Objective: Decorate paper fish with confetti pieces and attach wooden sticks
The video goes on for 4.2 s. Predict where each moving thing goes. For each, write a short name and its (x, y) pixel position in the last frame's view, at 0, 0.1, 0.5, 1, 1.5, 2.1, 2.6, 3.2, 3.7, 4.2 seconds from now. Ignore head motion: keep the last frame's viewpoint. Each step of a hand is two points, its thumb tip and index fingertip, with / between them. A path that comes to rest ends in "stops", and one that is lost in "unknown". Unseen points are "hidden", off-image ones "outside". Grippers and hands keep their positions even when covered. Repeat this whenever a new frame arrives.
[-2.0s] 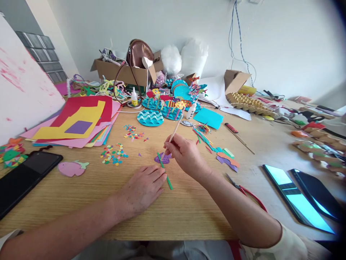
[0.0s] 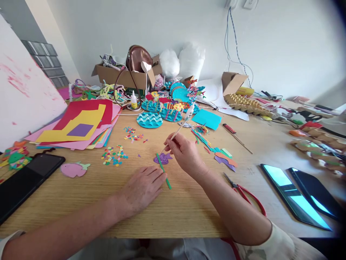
thin wooden stick: (177, 133) (177, 133) (177, 133) (175, 133) (176, 138) (179, 146) (233, 164) (216, 144) (205, 143) (198, 146)
left hand: (161, 187)/(166, 179) (158, 180)/(165, 175) (149, 150)/(159, 148) (151, 152)/(160, 150) (151, 155)/(159, 153) (152, 155)/(161, 153) (152, 149)/(157, 147) (178, 150)/(180, 150) (192, 152)/(190, 153) (194, 167)/(201, 168)
right hand: (168, 141)/(167, 144) (169, 142)/(168, 145) (168, 143)/(166, 146) (166, 144)/(164, 147) (166, 148)/(165, 151) (171, 152)/(168, 156) (223, 156)/(211, 149) (218, 150)/(215, 145) (207, 148)/(206, 151) (206, 148)/(203, 149)

